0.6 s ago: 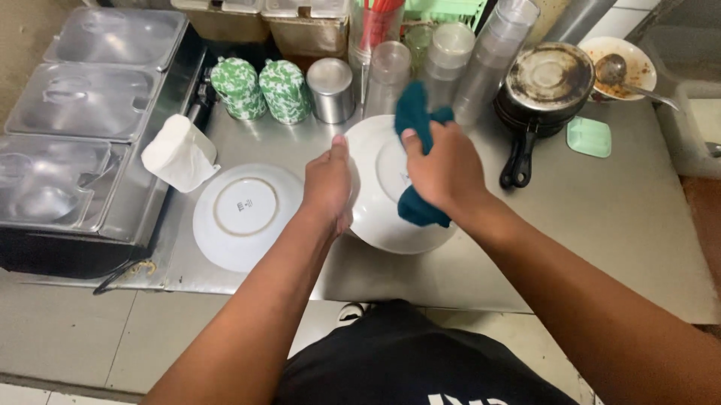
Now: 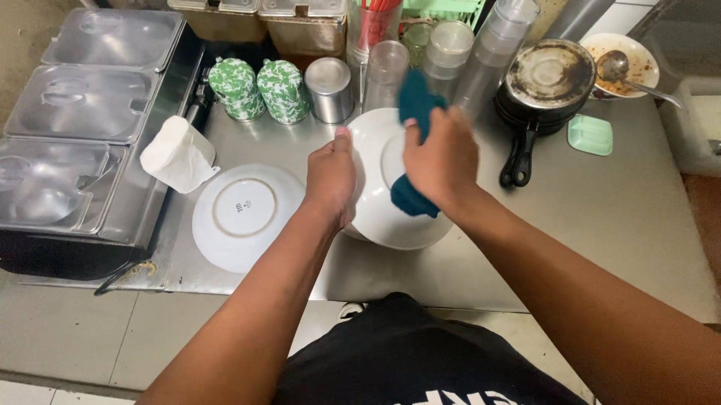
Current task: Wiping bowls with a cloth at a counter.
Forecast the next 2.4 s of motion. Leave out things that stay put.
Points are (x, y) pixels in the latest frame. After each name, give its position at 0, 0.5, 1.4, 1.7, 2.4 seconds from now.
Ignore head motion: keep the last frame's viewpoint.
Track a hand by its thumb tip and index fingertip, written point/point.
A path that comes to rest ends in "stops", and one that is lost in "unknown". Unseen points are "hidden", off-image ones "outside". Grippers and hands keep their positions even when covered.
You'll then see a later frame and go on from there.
white ceramic bowl: (401, 179) (397, 179) (381, 178) (367, 163) (366, 170)
dark teal cloth: (418, 143) (419, 136) (375, 146) (411, 156) (399, 163)
left hand: (341, 128)/(365, 145) (338, 130)/(362, 143) (336, 121)/(364, 138) (307, 117)/(332, 127) (299, 133)/(323, 142)
right hand: (412, 125)/(429, 128) (409, 118)/(430, 118) (362, 136)/(379, 114) (400, 127)/(405, 135) (385, 156)/(401, 146)

